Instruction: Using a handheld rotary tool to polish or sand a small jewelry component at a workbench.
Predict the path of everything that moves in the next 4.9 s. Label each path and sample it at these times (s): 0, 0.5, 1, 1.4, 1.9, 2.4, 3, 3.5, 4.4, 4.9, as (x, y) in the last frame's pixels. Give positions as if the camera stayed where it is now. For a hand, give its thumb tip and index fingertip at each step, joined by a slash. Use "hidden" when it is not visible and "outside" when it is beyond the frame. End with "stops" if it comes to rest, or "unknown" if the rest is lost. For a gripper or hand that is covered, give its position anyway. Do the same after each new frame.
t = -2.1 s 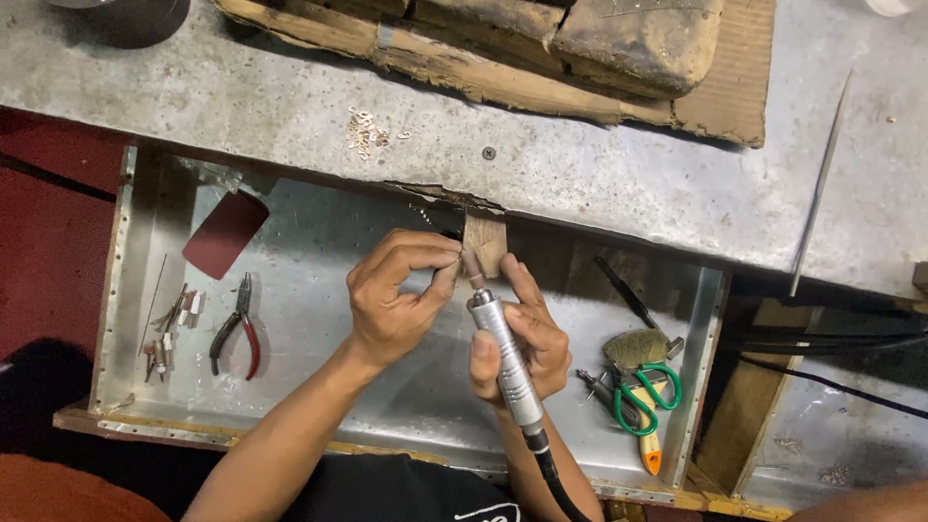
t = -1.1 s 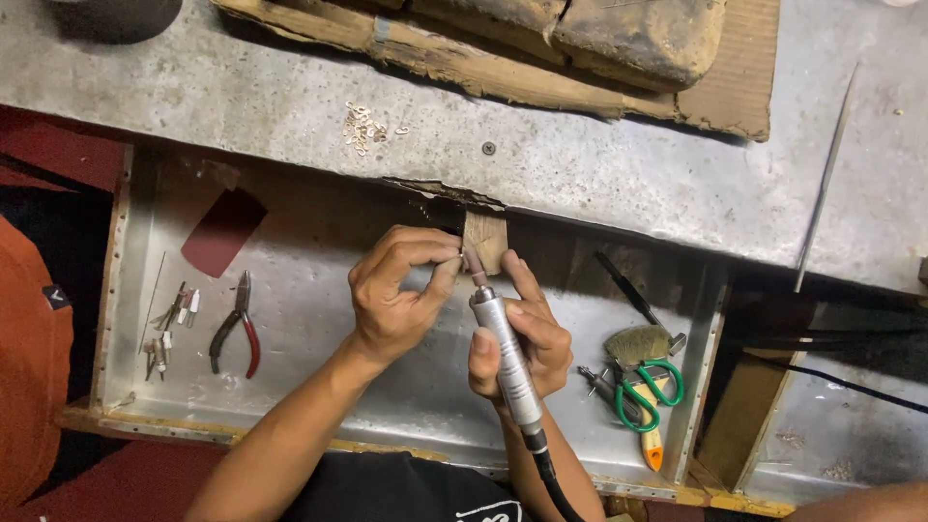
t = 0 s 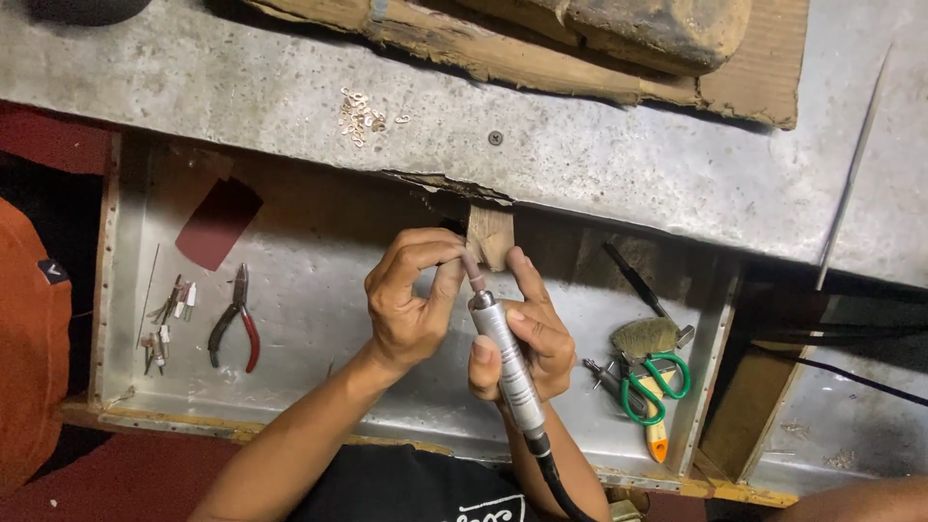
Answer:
silver rotary tool handpiece: (508, 362) (509, 366) (512, 364) (510, 362) (526, 352) (522, 353) (508, 367) (509, 362) (501, 368) (499, 368)
tiny metal jewelry component: (464, 254) (466, 254) (467, 253) (466, 256) (475, 280) (474, 296) (459, 257) stops
left hand: (458, 253)/(462, 253) (459, 252)/(461, 253) (460, 253)/(464, 253) (459, 252)/(464, 255) (471, 284)/(472, 281) (467, 290)/(473, 288) (458, 249)/(454, 253) stops
right hand: (477, 338)/(504, 320) (478, 342)/(505, 324) (482, 340)/(509, 319) (476, 338)/(505, 319) (483, 315)/(516, 306) (478, 300)/(512, 314) (472, 344)/(506, 322) (475, 336)/(506, 317) (468, 344)/(499, 324) (467, 344)/(498, 325)

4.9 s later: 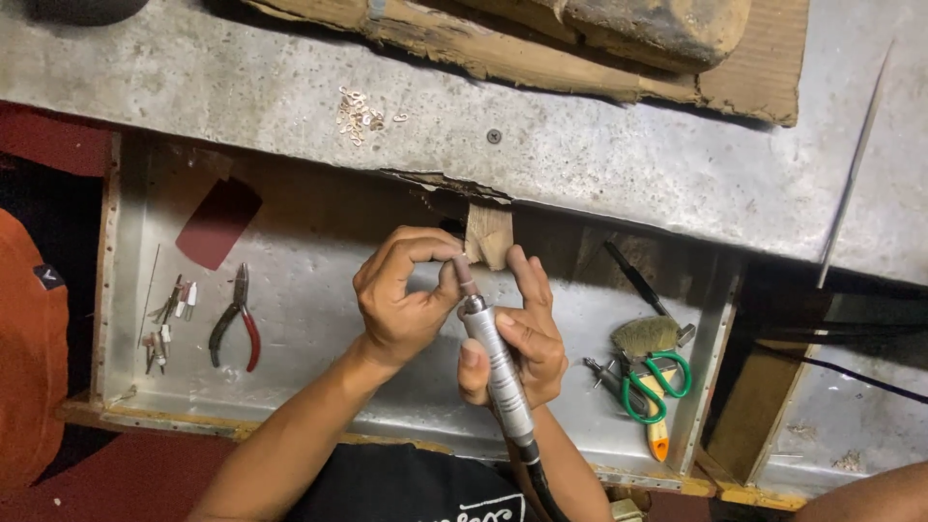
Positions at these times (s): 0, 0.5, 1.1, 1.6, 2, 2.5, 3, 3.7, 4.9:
silver rotary tool handpiece: (497, 367) (496, 366) (500, 365) (501, 363) (520, 355) (533, 352) (515, 362) (501, 358) (542, 349)
tiny metal jewelry component: (461, 255) (459, 256) (462, 253) (462, 253) (463, 270) (476, 301) (460, 260) stops
left hand: (460, 250)/(456, 253) (459, 250)/(455, 254) (457, 247)/(456, 253) (459, 250)/(457, 252) (457, 263)/(458, 268) (467, 304)/(467, 301) (448, 255)/(453, 259) (460, 250)/(458, 254) (456, 251)/(470, 249)
right hand: (466, 343)/(497, 323) (467, 339)/(498, 320) (468, 340)/(499, 321) (469, 336)/(500, 319) (481, 336)/(518, 313) (477, 308)/(523, 313) (478, 345)/(508, 305) (468, 333)/(501, 313) (517, 328)/(526, 307)

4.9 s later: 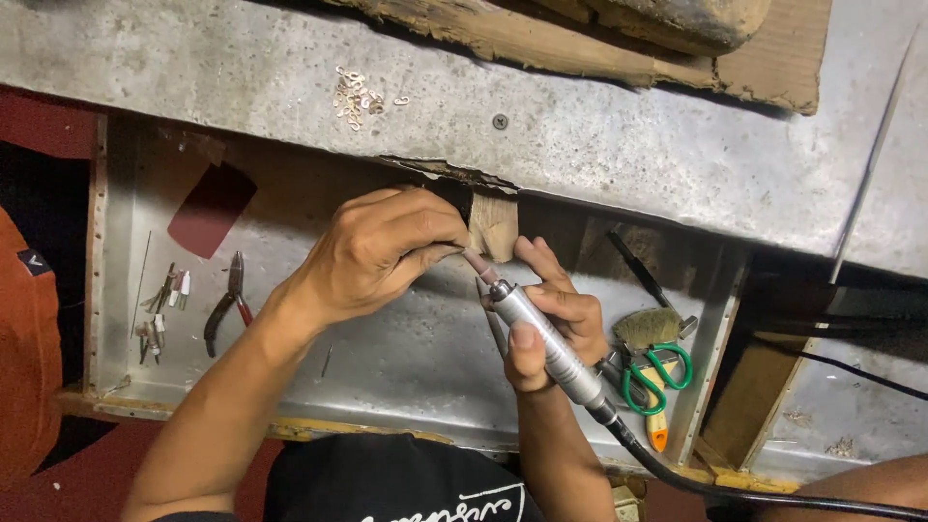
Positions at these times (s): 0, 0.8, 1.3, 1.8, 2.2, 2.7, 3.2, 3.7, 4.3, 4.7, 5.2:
silver rotary tool handpiece: (547, 344) (521, 353) (512, 353) (537, 339) (541, 342) (507, 356) (499, 350) (496, 344) stops
tiny metal jewelry component: (464, 249) (466, 247) (466, 245) (474, 272) (480, 296) (453, 252) (452, 247) stops
left hand: (460, 243)/(475, 240) (462, 243)/(462, 249) (459, 247)/(458, 249) (467, 287)/(472, 278) (472, 302)/(473, 295) (442, 249)/(443, 259) (447, 246)/(445, 257) (450, 244)/(448, 255) stops
right hand: (522, 322)/(530, 300) (492, 329)/(518, 307) (478, 328)/(508, 308) (488, 301)/(524, 291) (485, 296)/(525, 296) (469, 340)/(507, 305) (460, 331)/(496, 306) (456, 325)/(495, 300) (453, 326)/(491, 297) (465, 317)/(504, 292) (451, 320)/(494, 290)

